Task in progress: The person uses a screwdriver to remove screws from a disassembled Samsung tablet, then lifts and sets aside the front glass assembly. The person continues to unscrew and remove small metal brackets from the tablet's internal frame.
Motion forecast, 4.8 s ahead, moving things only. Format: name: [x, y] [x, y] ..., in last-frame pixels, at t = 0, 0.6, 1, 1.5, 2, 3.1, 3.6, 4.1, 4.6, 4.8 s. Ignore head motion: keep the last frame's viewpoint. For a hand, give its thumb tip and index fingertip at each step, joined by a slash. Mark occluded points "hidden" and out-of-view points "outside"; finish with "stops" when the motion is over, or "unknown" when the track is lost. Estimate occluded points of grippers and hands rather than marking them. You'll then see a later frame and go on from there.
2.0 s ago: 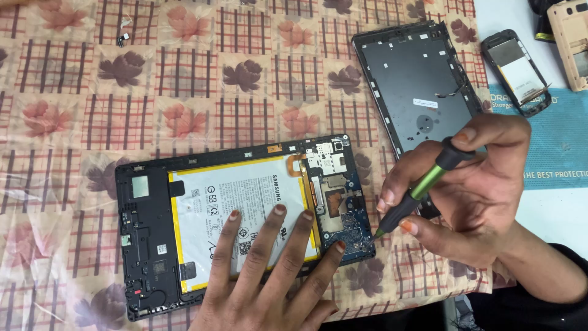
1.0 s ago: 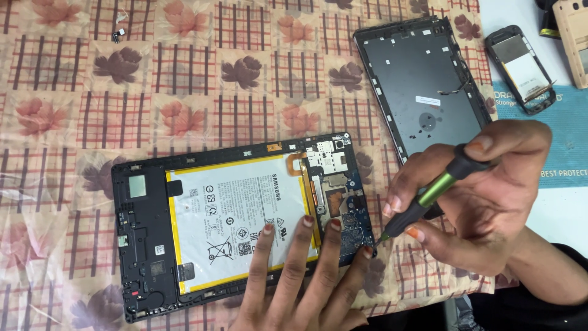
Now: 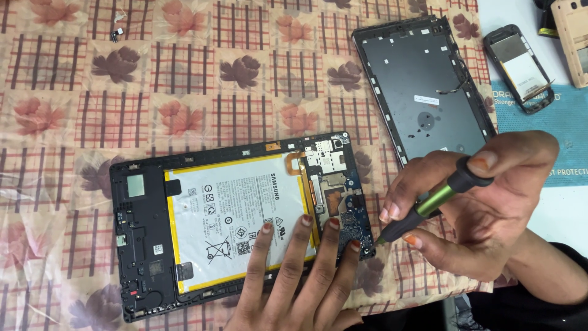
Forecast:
green and black screwdriver: [432, 202] [445, 275] [431, 268] [447, 282] [434, 282] [431, 250] [466, 138] [468, 112] [522, 58] [509, 74]
left hand: [368, 318]/[347, 244] [368, 316]/[346, 245] [367, 318]/[345, 247] [364, 316]/[344, 245] [365, 313]/[346, 242] [367, 315]/[347, 244] [366, 313]/[339, 254] [343, 297]/[341, 283] [342, 296]/[336, 282] [344, 305]/[331, 283]
right hand: [415, 227]/[482, 153] [478, 306]/[420, 266] [483, 309]/[405, 290] [488, 295]/[408, 274] [499, 302]/[412, 286] [413, 276]/[481, 226] [439, 155]/[545, 100] [438, 133]/[538, 91] [494, 73]/outside [495, 87]/outside

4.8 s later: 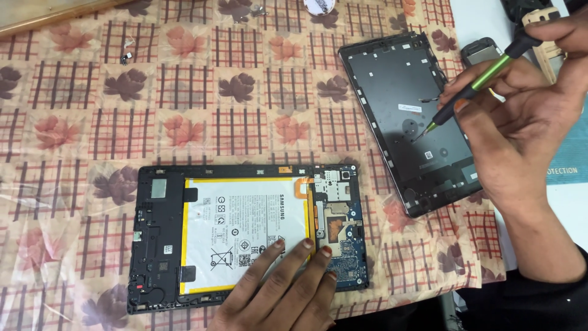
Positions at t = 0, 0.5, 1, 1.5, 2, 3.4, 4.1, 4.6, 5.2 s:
green and black screwdriver: [481, 81] [497, 76] [482, 78] [487, 78] [472, 86] [404, 141] [410, 147] stops
left hand: [336, 302]/[323, 282] [320, 303]/[315, 286] [318, 301]/[316, 283] [318, 301]/[315, 282] [315, 299]/[316, 283] [328, 283]/[314, 288] stops
right hand: [472, 93]/[551, 39] [480, 90]/[550, 47] [465, 94]/[540, 43] [474, 94]/[544, 49] [455, 100]/[528, 41] [387, 156]/[455, 107] [391, 165]/[472, 115] [394, 163]/[464, 120] [396, 162]/[459, 110]

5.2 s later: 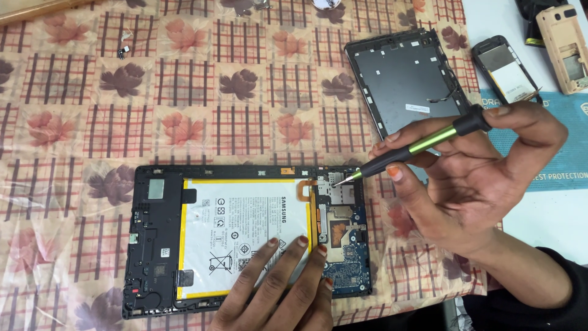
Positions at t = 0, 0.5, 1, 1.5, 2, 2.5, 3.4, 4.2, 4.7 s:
green and black screwdriver: [419, 147] [419, 146] [414, 166] [415, 187] [418, 177] [417, 178] [371, 165] [380, 161] [382, 158]
left hand: [331, 288]/[318, 295] [332, 286]/[319, 293] [335, 313]/[320, 244] [357, 288]/[316, 201] [366, 290]/[313, 193] [339, 308]/[312, 223] [335, 304]/[316, 245] stops
right hand: [405, 165]/[474, 113] [403, 164]/[472, 115] [394, 184]/[442, 147] [400, 218]/[451, 185] [407, 213]/[440, 174] [402, 198]/[468, 160] [367, 200]/[406, 142] [382, 187]/[416, 139] [362, 173]/[434, 113]

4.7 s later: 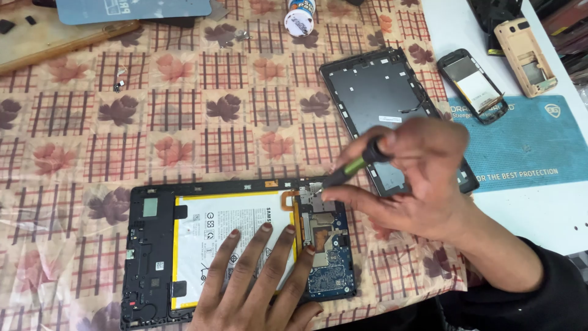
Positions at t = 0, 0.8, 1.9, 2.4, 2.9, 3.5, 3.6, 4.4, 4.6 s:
green and black screwdriver: [353, 165] [412, 92] [379, 121] [379, 122] [376, 123] [377, 126] [377, 126] [348, 151] [348, 148]
right hand: [339, 180]/[391, 122] [405, 120]/[447, 61] [362, 143]/[415, 86] [361, 145]/[413, 87] [360, 145]/[410, 86] [364, 147]/[412, 90] [364, 147]/[412, 90] [348, 163]/[384, 127] [347, 163]/[383, 121]

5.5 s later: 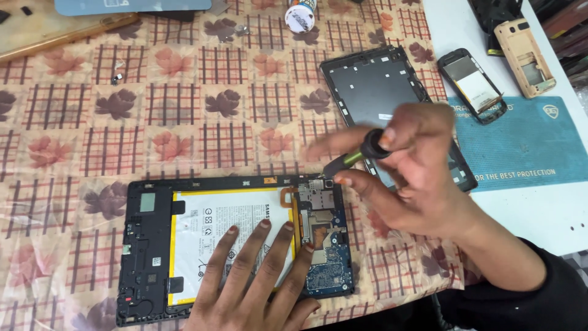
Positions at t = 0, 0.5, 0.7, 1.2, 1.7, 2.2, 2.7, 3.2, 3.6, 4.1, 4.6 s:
green and black screwdriver: [353, 157] [364, 156] [362, 143] [349, 147] [349, 151] [421, 71] [407, 84] [404, 94] [368, 143] [360, 144] [357, 146]
right hand: [343, 183]/[386, 147] [329, 180]/[402, 129] [337, 164]/[402, 115] [327, 172]/[374, 125] [342, 171]/[377, 129] [402, 102]/[454, 40] [396, 114]/[442, 41] [382, 121]/[454, 47] [349, 161]/[425, 110] [345, 166]/[397, 109] [340, 169]/[397, 116]

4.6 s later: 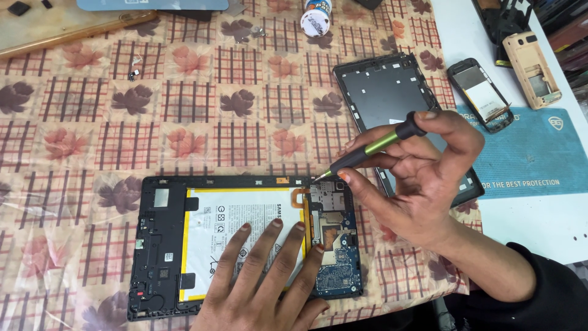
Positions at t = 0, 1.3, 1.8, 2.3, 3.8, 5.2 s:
green and black screwdriver: [373, 147] [373, 139] [396, 132] [375, 150] [347, 170] [346, 150]
left hand: [328, 307]/[315, 252] [305, 226]/[314, 191] [288, 196]/[308, 179] [290, 195]/[300, 180] [291, 202]/[303, 188] [273, 269]/[278, 176]
right hand: [353, 170]/[417, 118] [361, 160]/[416, 102] [374, 151]/[451, 102] [363, 169]/[421, 125] [317, 192]/[359, 143] [326, 177]/[365, 121]

